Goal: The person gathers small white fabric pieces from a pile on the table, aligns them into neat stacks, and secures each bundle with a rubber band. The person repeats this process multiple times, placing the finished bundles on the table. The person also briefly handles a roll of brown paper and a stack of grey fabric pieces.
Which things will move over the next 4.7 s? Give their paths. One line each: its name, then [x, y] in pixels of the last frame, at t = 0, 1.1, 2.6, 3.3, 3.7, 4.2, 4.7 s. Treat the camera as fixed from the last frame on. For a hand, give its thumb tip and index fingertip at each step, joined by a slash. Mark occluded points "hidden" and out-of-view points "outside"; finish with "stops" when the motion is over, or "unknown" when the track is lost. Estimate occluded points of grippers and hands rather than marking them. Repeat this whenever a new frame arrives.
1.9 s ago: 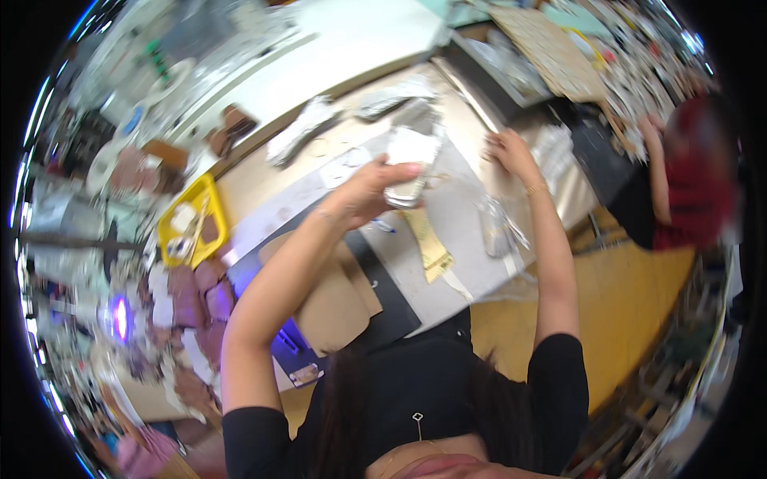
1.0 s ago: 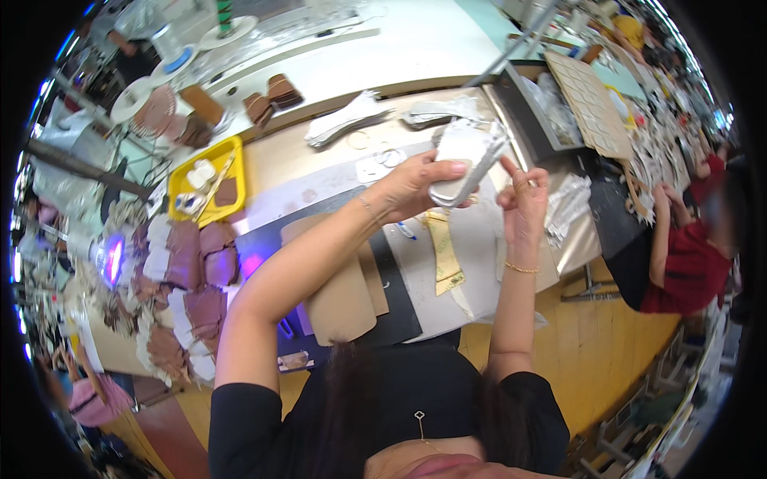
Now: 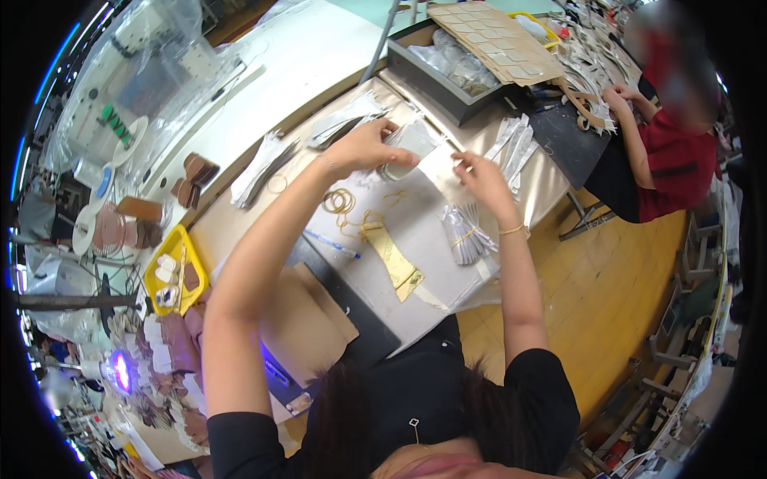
stack of short white-grey fabric pieces: [407, 148] [435, 126] stops
stack of short white-grey fabric pieces: [466, 234] [462, 231] [376, 204] [363, 184] [392, 198] [398, 217] [414, 191]
yellow rubber band: [464, 238] [463, 236] [383, 234] [450, 212] [439, 216] hidden hidden
left hand: [416, 162]/[396, 137] [460, 163]/[457, 99] [378, 197]/[395, 194] [366, 175]/[374, 170] [407, 242]/[386, 175] [401, 228]/[396, 186] [391, 197]/[404, 190]
right hand: [456, 169]/[454, 157] [453, 249]/[476, 207] [412, 264]/[412, 261] [451, 215]/[451, 207] [410, 240]/[426, 198] [412, 247]/[412, 217] [423, 219]/[422, 220]

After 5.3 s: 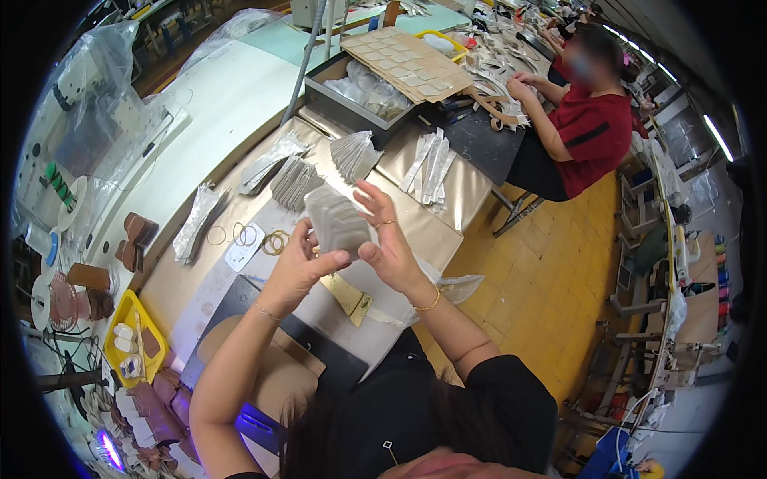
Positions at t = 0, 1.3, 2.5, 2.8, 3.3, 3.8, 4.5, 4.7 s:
stack of short white-grey fabric pieces: [337, 219] [338, 256] [344, 242] [336, 244] [339, 252] [354, 257] [417, 236] [415, 236]
left hand: [343, 253]/[330, 217] [313, 225]/[342, 232] [300, 218]/[338, 222] [301, 215]/[334, 218] [308, 222]/[335, 227] [313, 228]/[335, 240] [323, 236]/[319, 244] [337, 244]/[318, 238]
right hand: [358, 258]/[360, 191] [345, 284]/[326, 196] [349, 259]/[336, 218] [342, 261]/[331, 218] [342, 268]/[332, 226] [361, 271]/[351, 231] [424, 254]/[412, 209] [421, 255]/[411, 205]

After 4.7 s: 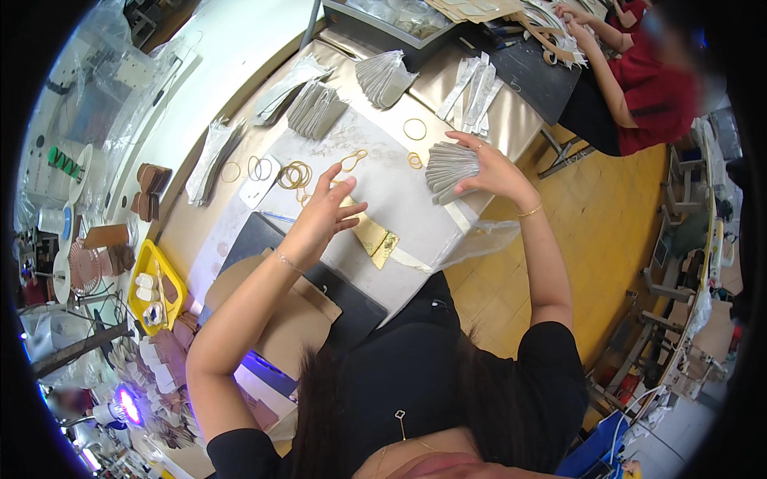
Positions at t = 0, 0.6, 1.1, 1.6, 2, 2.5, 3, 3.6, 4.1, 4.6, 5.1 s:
stack of short white-grey fabric pieces: [452, 171] [392, 212] [346, 180] [337, 175] [342, 170] [357, 168] [336, 164] [349, 174] [322, 164] [248, 138] [195, 140]
short grey fabric piece: hidden hidden hidden hidden hidden hidden hidden [385, 183] [417, 180] [387, 134] [340, 113]
left hand: [356, 179]/[339, 169] [393, 212]/[394, 191] [352, 201]/[346, 158] [344, 197]/[341, 155] [348, 197]/[342, 154] [366, 202]/[347, 147] [328, 182]/[339, 150] [357, 198]/[345, 155] [335, 185]/[318, 145] [240, 160]/[259, 131] [176, 167]/[205, 127]
right hand: [457, 193]/[449, 136] [403, 240]/[385, 147] [381, 192]/[386, 171] [436, 175]/[418, 166] [489, 163]/[473, 146] [387, 191]/[388, 165] [389, 213]/[406, 188] [383, 191]/[408, 152] [420, 171]/[433, 129] [398, 138]/[404, 127] [345, 120]/[353, 104]

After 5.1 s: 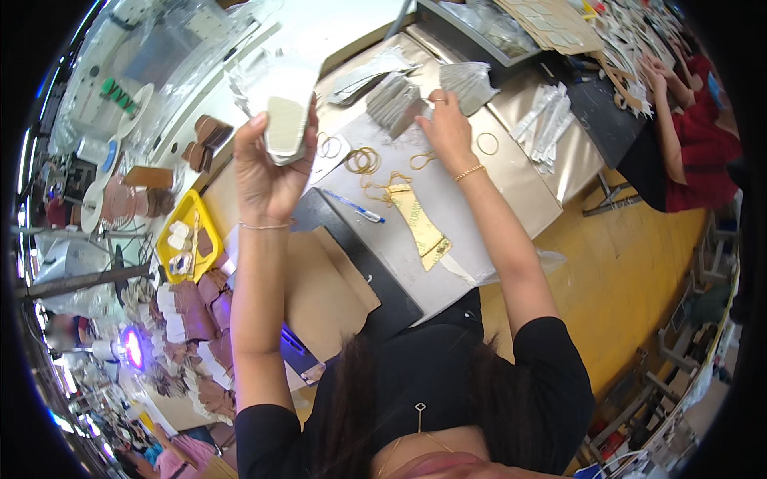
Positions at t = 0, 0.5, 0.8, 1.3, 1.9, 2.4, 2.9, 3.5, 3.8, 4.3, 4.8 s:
stack of short white-grey fabric pieces: [278, 102] [300, 156] [273, 181] [252, 180] [240, 186] [225, 198] stops
left hand: [254, 124]/[289, 92] [303, 180]/[287, 139] [278, 206]/[260, 168] [258, 198]/[234, 164] [251, 201]/[228, 176] [267, 224]/[224, 183] [301, 239]/[260, 205] [288, 233]/[268, 216] [288, 232]/[271, 217] stops
right hand: [421, 118]/[432, 105] [307, 171]/[319, 143] [280, 194]/[291, 174] [366, 163]/[367, 152] [496, 166]/[501, 162] [486, 150]/[493, 148] [395, 154]/[398, 136] [390, 187]/[399, 176] [359, 177]/[369, 168] [383, 170]/[392, 162] [390, 190]/[393, 181]

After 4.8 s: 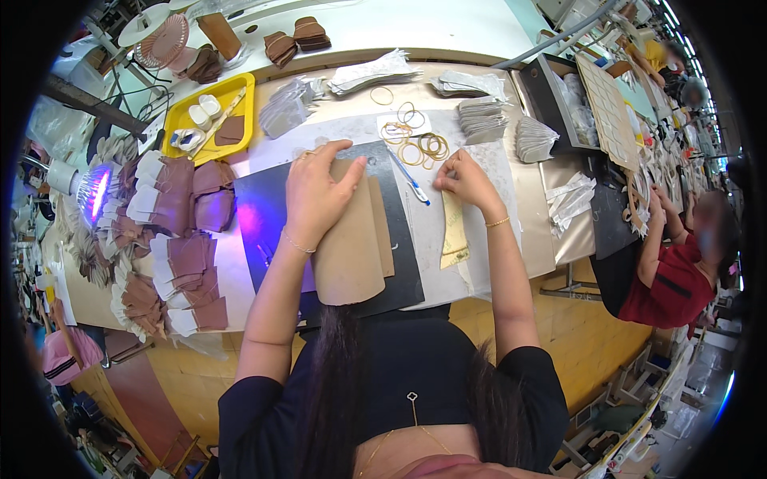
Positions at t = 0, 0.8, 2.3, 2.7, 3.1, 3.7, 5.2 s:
stack of long silver-grey fabric pieces: [469, 85] [469, 85] [456, 83] [454, 95] [446, 18] [348, 285] [326, 276]
roll of brown paper: [349, 235] [307, 167] [279, 166] stops
yellow pattern template: [453, 231] [447, 212] [481, 225] stops
left hand: [362, 161]/[348, 146] [311, 102]/[296, 84] [400, 281]/[397, 252] [401, 289]/[402, 266] [399, 283]/[398, 251] [333, 266]/[365, 256] [330, 271]/[338, 262]
right hand: [437, 183]/[442, 177] [451, 206]/[461, 187] [466, 96]/[456, 61] [466, 108]/[457, 82] [444, 44]/[459, 18] [348, 263]/[361, 224] [409, 215]/[410, 206]

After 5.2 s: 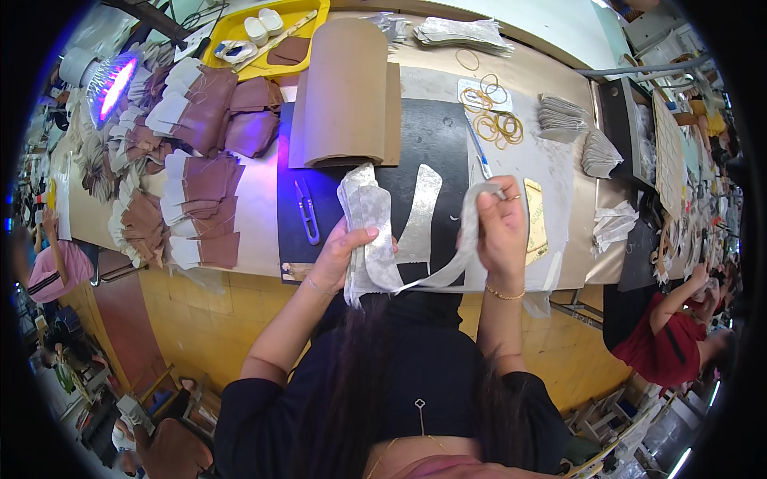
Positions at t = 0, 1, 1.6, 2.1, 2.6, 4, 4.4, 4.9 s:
stack of long silver-grey fabric pieces: [368, 234] [384, 244] [348, 254] [370, 244] [356, 252] [360, 258] [367, 258] [360, 252]
long silver-grey fabric piece: [466, 237] [451, 192] [449, 166] stops
long silver-grey fabric piece: hidden hidden [444, 224] [419, 182] stops
long silver-grey fabric piece: hidden hidden hidden hidden [503, 213] [442, 195] stops
long silver-grey fabric piece: hidden hidden hidden hidden hidden hidden [390, 233] [463, 208]
left hand: [376, 229]/[384, 220] [394, 242]/[401, 209] [364, 253]/[370, 222] [370, 229]/[383, 213] [361, 234]/[378, 223] [356, 239]/[376, 229] [364, 235]/[391, 224] [351, 225]/[383, 236]
right hand: [483, 191]/[485, 182] [451, 197]/[457, 185] [445, 191]/[453, 192] [393, 229]/[403, 207] [505, 171]/[510, 165] [386, 226]/[393, 195] [395, 244]/[399, 229] [463, 182]/[478, 157]

